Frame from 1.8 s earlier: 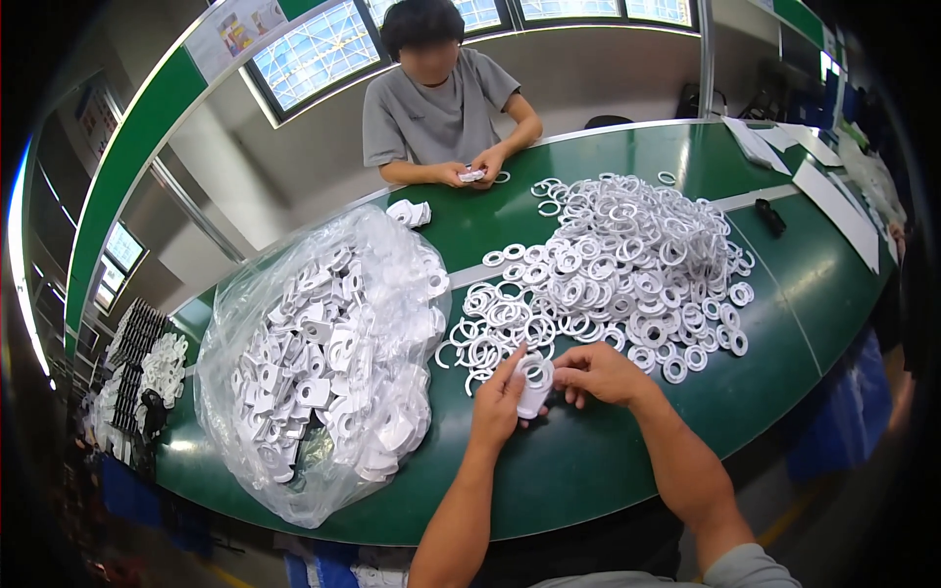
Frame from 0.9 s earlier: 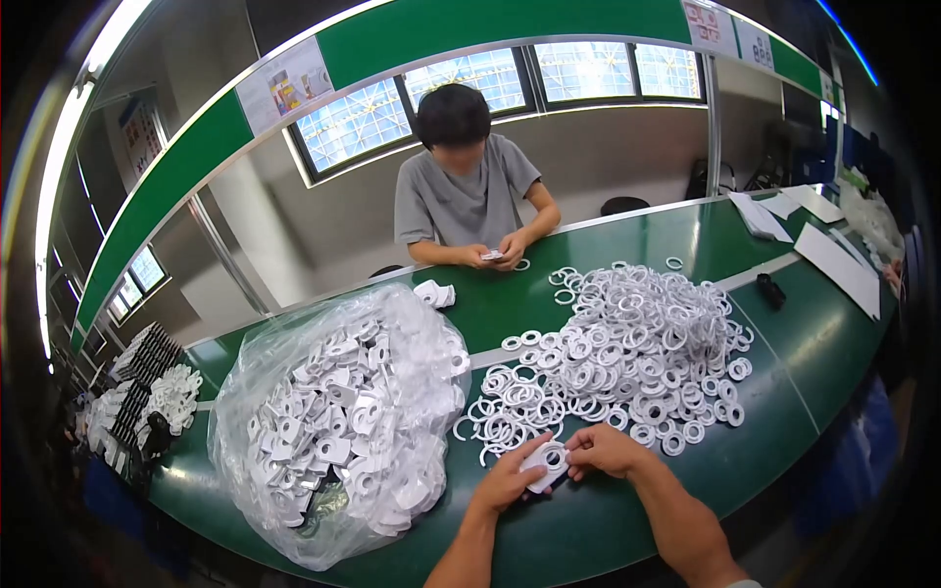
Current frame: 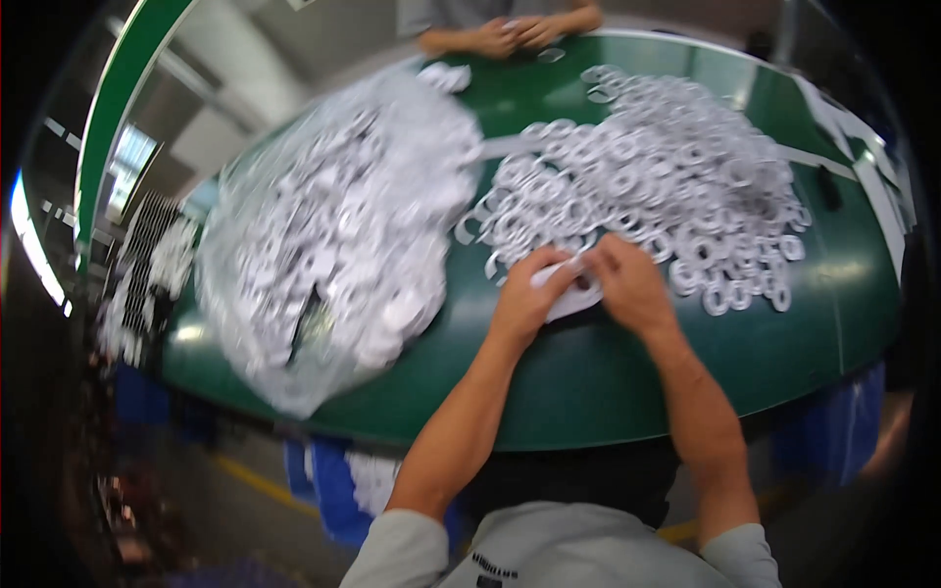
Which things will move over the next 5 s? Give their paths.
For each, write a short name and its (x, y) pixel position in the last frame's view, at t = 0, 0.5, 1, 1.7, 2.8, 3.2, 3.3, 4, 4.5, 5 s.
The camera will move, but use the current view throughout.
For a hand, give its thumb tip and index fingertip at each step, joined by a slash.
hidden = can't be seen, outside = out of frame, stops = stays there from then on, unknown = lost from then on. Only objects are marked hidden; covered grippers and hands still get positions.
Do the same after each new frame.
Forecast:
white plastic plate with hole: (568, 288) (353, 474) hidden hidden hidden hidden hidden hidden hidden hidden
white plastic plate with hole: hidden hidden hidden (564, 233) (475, 237) (525, 254) (544, 261) (559, 273) (560, 277) (566, 278)
wide white plastic ring: hidden hidden hidden (645, 247) (462, 223) (520, 237) (541, 242) (561, 255) (563, 260) hidden
thin white split ring: hidden hidden hidden hidden (559, 277) (607, 238) (586, 257) (567, 251) (566, 260) (572, 265)
left hand: (568, 272)/(572, 269) (325, 436)/(323, 419) (265, 352)/(257, 356) (555, 252)/(558, 225) (460, 230)/(469, 219) (515, 241)/(524, 233) (532, 247)/(542, 238) (536, 244)/(562, 243) (542, 249)/(567, 248) (558, 275)/(563, 244)
right hand: (587, 256)/(597, 265) (630, 218)/(614, 229) (638, 213)/(624, 230) (644, 260)/(655, 256) (566, 292)/(567, 279) (607, 236)/(608, 236) (588, 256)/(591, 257) (592, 247)/(593, 251) (586, 257)/(591, 264) (566, 288)/(584, 273)

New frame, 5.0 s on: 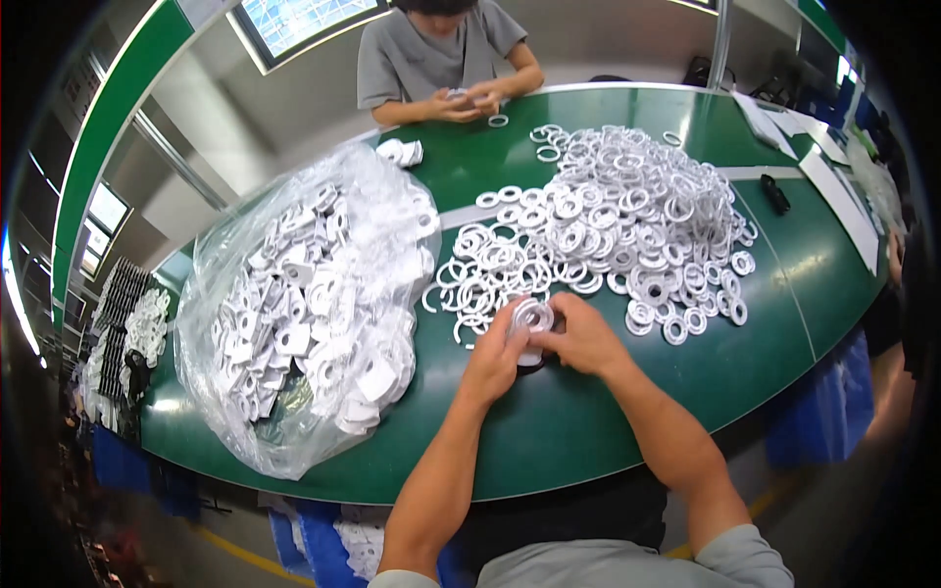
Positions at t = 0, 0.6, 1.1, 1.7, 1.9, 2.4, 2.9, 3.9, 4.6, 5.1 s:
white plastic plate with hole: (529, 329) (522, 332) (508, 319) (506, 317) (510, 337) (508, 333) hidden hidden hidden hidden
white plastic plate with hole: hidden hidden hidden hidden hidden hidden hidden hidden (262, 338) (490, 297)
left hand: (521, 328)/(523, 298) (510, 315)/(519, 292) (520, 333)/(507, 296) (515, 327)/(505, 299) (507, 321)/(505, 310) (511, 322)/(506, 320) (347, 540)/(345, 529) (270, 336)/(256, 329) (249, 349)/(271, 340) (493, 307)/(470, 270)
right hand: (530, 338)/(547, 323) (546, 318)/(544, 327) (538, 318)/(534, 321) (534, 320)/(526, 292) (533, 318)/(532, 306) (522, 319)/(537, 323) outside (551, 330)/(542, 331) (517, 400)/(499, 395) (608, 253)/(602, 250)

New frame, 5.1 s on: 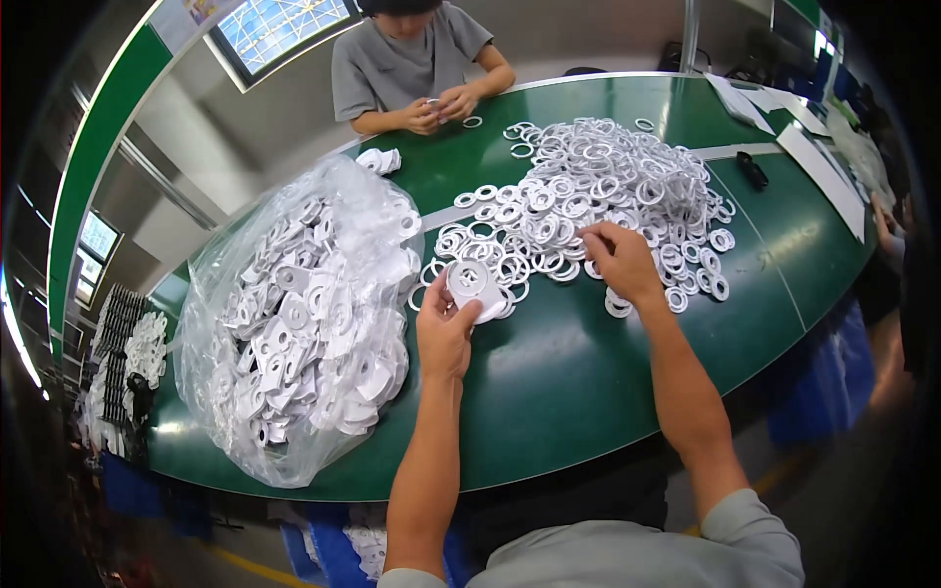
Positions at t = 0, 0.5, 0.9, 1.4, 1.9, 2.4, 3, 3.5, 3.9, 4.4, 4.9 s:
white plastic plate with hole: (475, 291) (474, 296) (490, 298) (508, 309) (448, 294) (434, 304) (439, 294) (454, 298) (476, 302) (482, 307) (494, 311)
wide white plastic ring: hidden hidden (622, 284) (503, 295) (439, 284) (435, 283) (430, 283) (447, 285) (470, 288) (478, 291) (491, 294)
left hand: (478, 300)/(454, 267) (474, 303)/(466, 278) (492, 307)/(483, 276) (506, 306)/(505, 280) (432, 285)/(441, 276) (422, 294)/(427, 283) (423, 289)/(432, 276) (437, 287)/(448, 278) (459, 291)/(471, 281) (468, 295)/(483, 284) (484, 298)/(498, 288)
right hand: (586, 241)/(579, 238) (619, 267)/(624, 262) (622, 291)/(629, 281) (518, 282)/(528, 277) (523, 301)/(526, 291) (610, 218)/(604, 219) (515, 286)/(518, 281) (539, 259)/(540, 263) (527, 272)/(526, 277) (525, 285)/(526, 272) (550, 278)/(550, 276)

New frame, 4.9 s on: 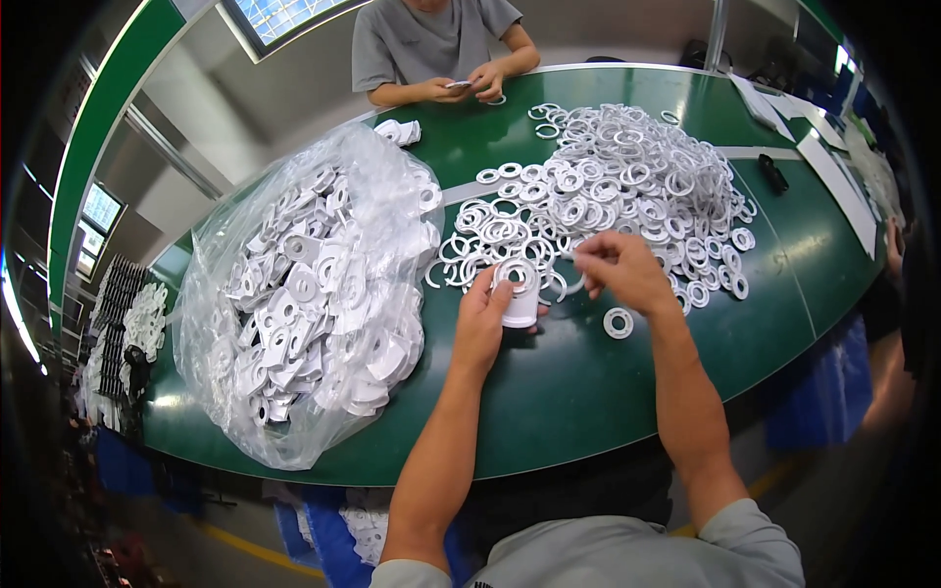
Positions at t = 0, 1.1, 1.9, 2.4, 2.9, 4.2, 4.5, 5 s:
white plastic plate with hole: (516, 294) (536, 296) (520, 306) (511, 285) (517, 314) hidden hidden hidden
white plastic plate with hole: hidden hidden hidden hidden hidden (359, 310) (493, 289) (529, 300)
thin white split ring: (569, 273) (539, 283) hidden hidden hidden hidden hidden hidden
wide white plastic ring: (617, 323) (617, 323) (617, 323) (617, 323) (617, 323) (617, 323) (617, 323) (583, 292)
left hand: (508, 280)/(521, 270) (525, 296)/(532, 279) (511, 292)/(514, 271) (522, 304)/(511, 269) (515, 293)/(516, 293) (353, 302)/(342, 276) (500, 288)/(490, 261) (533, 315)/(526, 269)
right hand: (576, 264)/(575, 262) (534, 304)/(544, 281) (542, 299)/(538, 300) (541, 288)/(530, 266) (531, 292)/(533, 288) (600, 235)/(599, 241) (590, 278)/(591, 263) (582, 288)/(592, 280)

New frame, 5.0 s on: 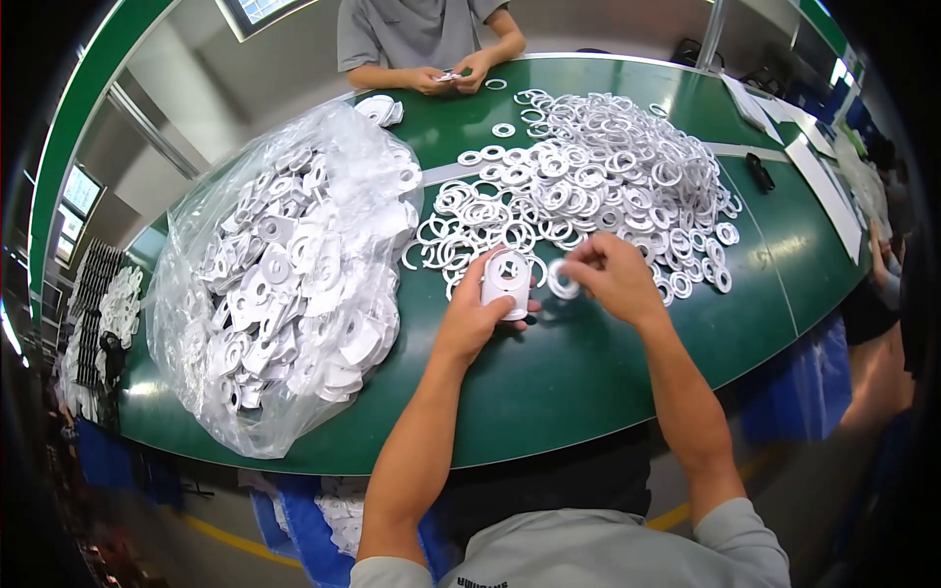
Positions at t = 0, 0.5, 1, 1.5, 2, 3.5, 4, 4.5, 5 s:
white plastic plate with hole: (506, 285) (467, 276) (470, 276) (464, 274) (501, 289) (506, 290) (508, 295) (501, 297) (485, 299)
wide white plastic ring: (563, 278) (457, 263) (462, 261) (460, 258) (503, 274) hidden hidden hidden hidden
thin white split ring: (532, 272) (532, 272) (531, 263) (498, 271) (510, 273) (509, 274) hidden hidden hidden
left hand: (510, 300)/(504, 253) (461, 261)/(471, 249) (448, 255)/(470, 255) (480, 270)/(467, 253) (463, 260)/(507, 265) (493, 275)/(499, 255) (498, 276)/(500, 256) (505, 290)/(504, 264) (488, 282)/(490, 275)
right hand: (561, 274)/(572, 266) (539, 243)/(548, 239) (539, 249)/(544, 242) (524, 271)/(518, 257) (530, 258)/(531, 255) (504, 298)/(518, 287) (522, 288)/(520, 289) (526, 289)/(518, 295) (515, 292)/(502, 263)

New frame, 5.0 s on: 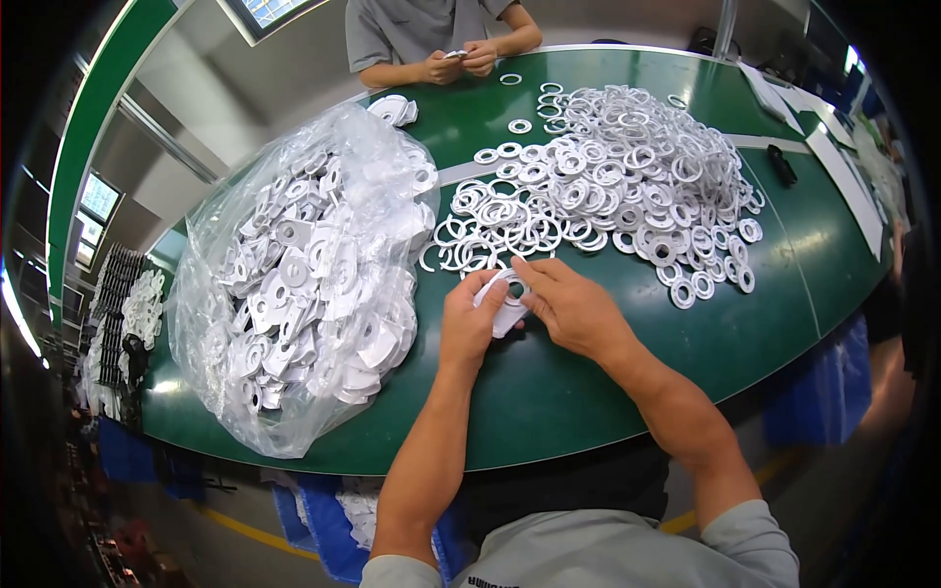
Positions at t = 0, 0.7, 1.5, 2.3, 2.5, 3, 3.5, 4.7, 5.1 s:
white plastic plate with hole: (504, 300) (390, 456) hidden hidden hidden hidden hidden hidden hidden
white plastic plate with hole: hidden hidden (230, 348) (517, 293) (515, 291) (518, 290) (522, 289) (493, 279) (505, 287)
wide white plastic ring: hidden hidden hidden hidden hidden (589, 235) (519, 271) (486, 265) (499, 271)
left hand: (507, 283)/(510, 275) (391, 432)/(393, 412) (247, 356)/(241, 354) (530, 301)/(502, 264) (519, 294)/(499, 266) (517, 296)/(505, 267) (518, 294)/(504, 265) (480, 275)/(474, 257) (494, 285)/(488, 264)
right hand: (535, 293)/(521, 264) (558, 256)/(550, 265) (589, 221)/(581, 233) (592, 233)/(597, 224) (588, 236)/(592, 228) (587, 232)/(588, 229) (557, 251)/(557, 252) (590, 246)/(603, 238) (578, 245)/(584, 249)

